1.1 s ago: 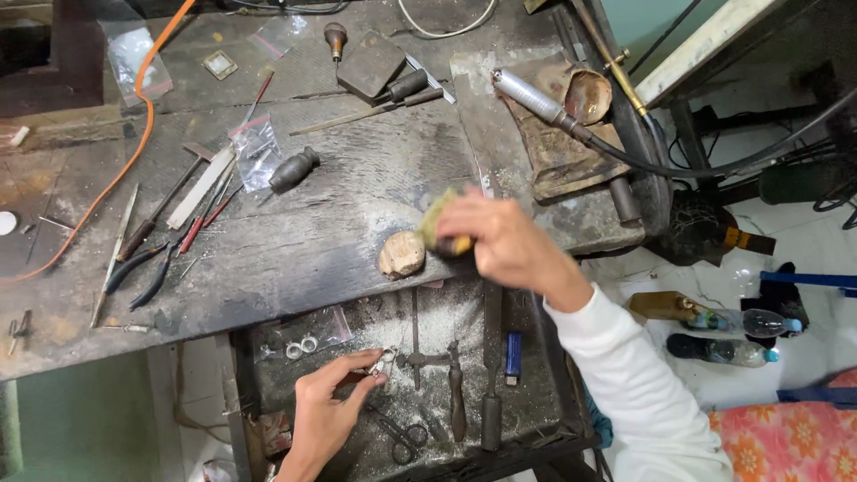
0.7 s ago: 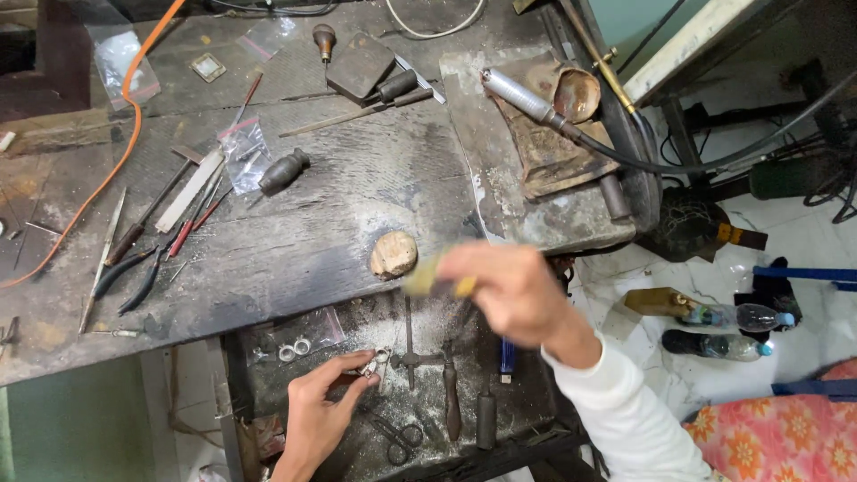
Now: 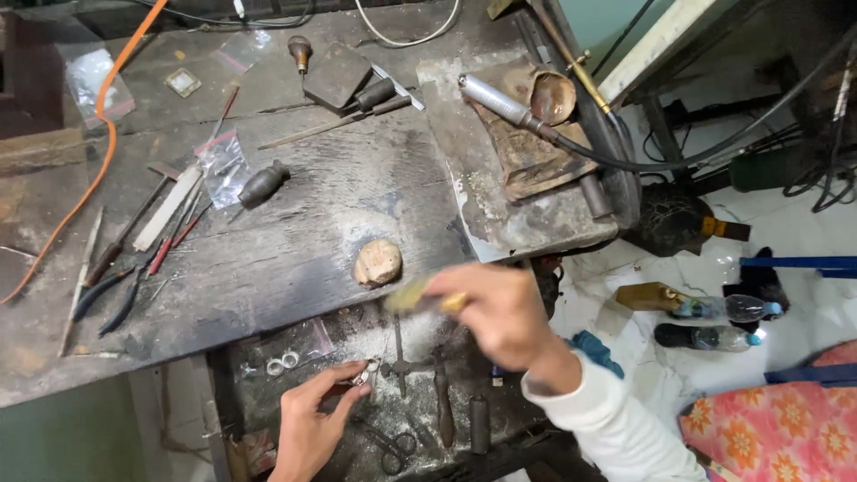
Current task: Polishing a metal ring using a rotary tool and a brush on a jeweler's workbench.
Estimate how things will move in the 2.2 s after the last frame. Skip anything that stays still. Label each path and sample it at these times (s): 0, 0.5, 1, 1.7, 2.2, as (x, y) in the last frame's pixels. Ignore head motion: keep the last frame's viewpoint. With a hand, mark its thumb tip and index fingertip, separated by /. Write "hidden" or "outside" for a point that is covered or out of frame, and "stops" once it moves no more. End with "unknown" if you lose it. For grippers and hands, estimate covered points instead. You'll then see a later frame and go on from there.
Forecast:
yellow-handled brush: (426, 297) (434, 284) (422, 195) (353, 139) (324, 226)
silver ring: (363, 376) (347, 366) (344, 377) stops
left hand: (367, 387)/(366, 372) (350, 375)/(354, 355) (352, 383)/(352, 356) stops
right hand: (447, 298)/(422, 291) (466, 301)/(411, 289) (457, 198)/(421, 186) (377, 145)/(350, 127) (359, 228)/(321, 225)

